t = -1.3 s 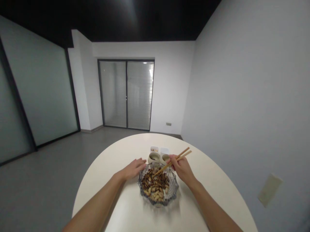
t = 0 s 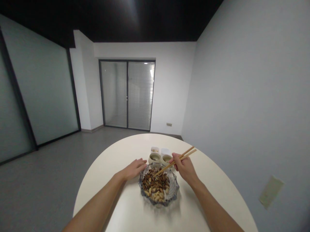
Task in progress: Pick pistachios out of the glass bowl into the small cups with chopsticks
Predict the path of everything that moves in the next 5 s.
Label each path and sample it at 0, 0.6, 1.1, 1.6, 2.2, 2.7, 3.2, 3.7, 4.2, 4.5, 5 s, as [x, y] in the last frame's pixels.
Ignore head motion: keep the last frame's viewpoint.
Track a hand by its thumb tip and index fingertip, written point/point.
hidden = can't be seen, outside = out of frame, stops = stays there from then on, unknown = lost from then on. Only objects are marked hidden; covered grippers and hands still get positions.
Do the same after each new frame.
pair of wooden chopsticks: [176, 162] [175, 162] [180, 150] [172, 150] [173, 165] [169, 167] [170, 167] [170, 167] [169, 169] stops
pistachio: hidden [157, 179] [156, 153] hidden hidden hidden hidden hidden hidden hidden hidden
right hand: [171, 152]/[168, 163] [173, 148]/[172, 162] [182, 141]/[174, 149] [170, 143]/[166, 150] [170, 155]/[166, 166] [166, 158]/[163, 168] [166, 159]/[163, 169] [165, 160]/[163, 169] [163, 161]/[162, 172] [163, 162]/[163, 173] [161, 167]/[161, 175]

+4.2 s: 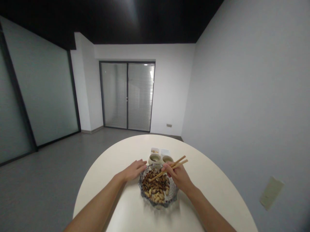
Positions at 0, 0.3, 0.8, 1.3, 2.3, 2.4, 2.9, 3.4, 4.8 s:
pair of wooden chopsticks: [169, 169] [168, 170] [169, 171] [169, 170] [170, 169] [171, 168] [172, 150] [172, 150] [175, 166]
right hand: [163, 162]/[162, 173] [163, 163]/[162, 174] [160, 168]/[161, 176] [161, 165]/[164, 176] [164, 164]/[164, 174] [166, 162]/[164, 172] [169, 144]/[167, 151] [170, 145]/[167, 152] [170, 158]/[168, 168]

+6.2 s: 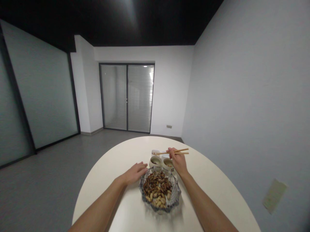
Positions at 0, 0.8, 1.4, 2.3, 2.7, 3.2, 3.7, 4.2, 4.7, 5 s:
pair of wooden chopsticks: [172, 152] [176, 171] [178, 169] [182, 155] [176, 148] [174, 153] [176, 172] [173, 175] [175, 173] [179, 167]
pistachio: hidden hidden [158, 184] [159, 158] [157, 151] hidden hidden hidden hidden hidden
pistachio: hidden hidden hidden hidden hidden hidden hidden hidden [154, 189] [155, 178]
right hand: [170, 147]/[166, 153] [172, 160]/[170, 173] [174, 159]/[171, 171] [183, 146]/[175, 154] [175, 141]/[170, 148] [171, 147]/[168, 153] [173, 162]/[169, 174] [168, 166]/[166, 177] [169, 165]/[168, 175] [177, 158]/[172, 167]

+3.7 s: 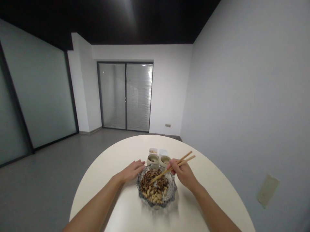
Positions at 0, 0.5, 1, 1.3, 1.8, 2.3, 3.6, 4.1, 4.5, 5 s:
pair of wooden chopsticks: [172, 168] [169, 172] [171, 169] [175, 163] [174, 148] [167, 148] [165, 171] [165, 170] [165, 171] [170, 166]
pistachio: hidden hidden [150, 185] [151, 175] [154, 150] hidden hidden hidden hidden hidden
right hand: [169, 159]/[166, 170] [164, 163]/[163, 173] [165, 161]/[164, 171] [173, 155]/[168, 164] [171, 142]/[167, 149] [165, 142]/[161, 148] [161, 161]/[161, 172] [161, 160]/[161, 171] [158, 162]/[160, 173] [167, 155]/[166, 165]

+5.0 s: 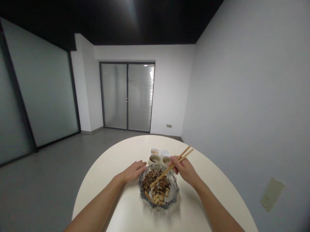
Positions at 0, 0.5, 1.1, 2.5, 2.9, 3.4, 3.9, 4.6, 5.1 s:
pair of wooden chopsticks: [172, 167] [181, 153] [173, 150] [179, 175] [180, 173] [185, 166] [194, 159] [192, 159] [188, 168]
pistachio: [152, 186] [157, 158] [156, 152] hidden hidden hidden hidden hidden hidden
pistachio: hidden hidden hidden hidden [164, 195] [163, 179] [168, 161] hidden hidden
right hand: [169, 156]/[168, 166] [181, 145]/[175, 152] [171, 144]/[167, 150] [175, 161]/[175, 175] [175, 162]/[175, 176] [185, 155]/[179, 166] [193, 151]/[186, 158] [192, 151]/[185, 159] [188, 155]/[184, 169]

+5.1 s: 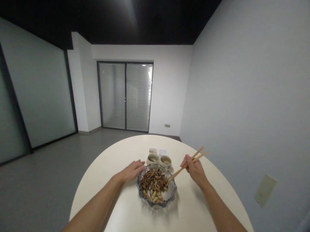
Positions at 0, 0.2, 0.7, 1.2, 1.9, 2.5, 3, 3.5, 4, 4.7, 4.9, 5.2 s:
pair of wooden chopsticks: [186, 166] [182, 170] [180, 170] [191, 161] [188, 159] [180, 169] [176, 173] [179, 171] [192, 158] [188, 158] [188, 160] [179, 165]
pistachio: hidden hidden [165, 189] [166, 166] hidden hidden hidden hidden hidden hidden hidden hidden
pistachio: hidden hidden hidden hidden hidden hidden hidden [160, 191] [165, 161] hidden hidden hidden
right hand: [185, 154]/[181, 167] [178, 157]/[178, 171] [176, 159]/[176, 172] [190, 152]/[183, 161] [186, 151]/[181, 159] [180, 156]/[177, 170] [172, 161]/[171, 176] [178, 156]/[175, 171] [193, 150]/[185, 158] [189, 150]/[182, 158] [190, 152]/[181, 160] [176, 157]/[172, 167]

